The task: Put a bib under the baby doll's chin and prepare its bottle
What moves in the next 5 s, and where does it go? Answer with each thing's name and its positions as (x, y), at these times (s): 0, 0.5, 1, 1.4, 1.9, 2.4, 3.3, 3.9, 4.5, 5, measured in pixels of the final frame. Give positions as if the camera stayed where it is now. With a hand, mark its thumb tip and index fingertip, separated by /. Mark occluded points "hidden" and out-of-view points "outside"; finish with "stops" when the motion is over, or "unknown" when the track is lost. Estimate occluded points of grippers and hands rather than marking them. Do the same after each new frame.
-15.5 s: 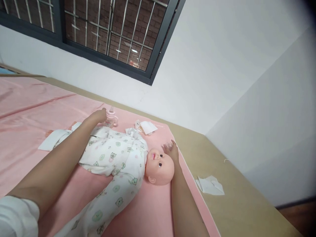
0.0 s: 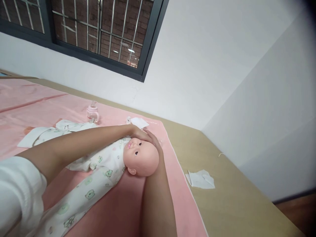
baby doll in white printed pajamas: (106, 155) (108, 154) (99, 136) stops
white tissue bib: (140, 122) (140, 122) (140, 122) (140, 122) (140, 122) (146, 133) (120, 164) (105, 165) (125, 159) (125, 160)
left hand: (154, 143)/(149, 149) (154, 142)/(150, 148) (94, 170)/(93, 177) (75, 182)/(78, 187) (78, 187)/(79, 194) (74, 178)/(79, 185) (84, 160)/(94, 140) (87, 163)/(87, 167) (129, 149)/(123, 153) (131, 149)/(125, 153)
right hand: (146, 131)/(149, 143) (159, 130)/(155, 129) (150, 130)/(145, 129) (143, 130)/(139, 129) (142, 128)/(140, 127) (147, 126)/(151, 128) (103, 146)/(99, 139) (129, 124)/(127, 118) (145, 134)/(145, 133) (145, 135)/(145, 135)

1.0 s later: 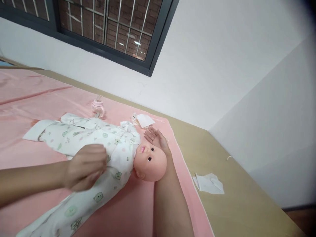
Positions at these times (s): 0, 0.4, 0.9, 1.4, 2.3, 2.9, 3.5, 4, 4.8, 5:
white tissue bib: (145, 120) (145, 120) (145, 120) (152, 131) (127, 165) (110, 164) (131, 158) (130, 159) (132, 156) (133, 155)
left hand: (101, 173)/(100, 180) (80, 185)/(83, 191) (83, 190)/(84, 197) (79, 181)/(85, 187) (89, 161)/(100, 139) (93, 165)/(93, 169) (138, 150)/(131, 154) (139, 150)/(132, 153) (134, 143)/(137, 146) (135, 143)/(139, 145)
right hand: (157, 129)/(152, 127) (149, 128)/(146, 127) (149, 127)/(146, 125) (155, 125)/(159, 127) (112, 149)/(107, 140) (140, 123)/(137, 116) (151, 132)/(151, 131) stops

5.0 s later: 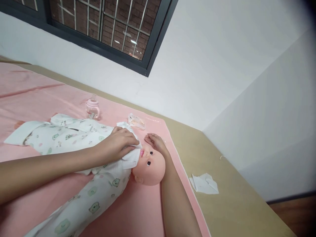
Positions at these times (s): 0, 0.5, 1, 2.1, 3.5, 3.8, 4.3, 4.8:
white tissue bib: (130, 158) (134, 154) (134, 158) (133, 157) (133, 152) (134, 153) (135, 154) (134, 157)
left hand: (133, 146)/(137, 149) (131, 144)/(139, 149) (130, 147)/(139, 155) (127, 148)/(137, 158) (127, 144)/(136, 149) (127, 144)/(139, 148) (125, 145)/(139, 149) (129, 146)/(141, 153)

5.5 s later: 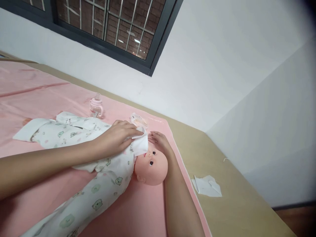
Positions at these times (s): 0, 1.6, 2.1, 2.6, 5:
pink baby bottle: (96, 107) (96, 107) (95, 105) hidden (100, 97)
white tissue bib: (139, 144) (152, 131) (143, 111) (140, 115) (140, 115)
left hand: (132, 137)/(143, 135) (96, 101)/(91, 94) (96, 107)/(93, 97) unknown
right hand: (153, 133)/(152, 132) (163, 130)/(157, 126) (153, 114)/(152, 111) (150, 118)/(150, 115) unknown

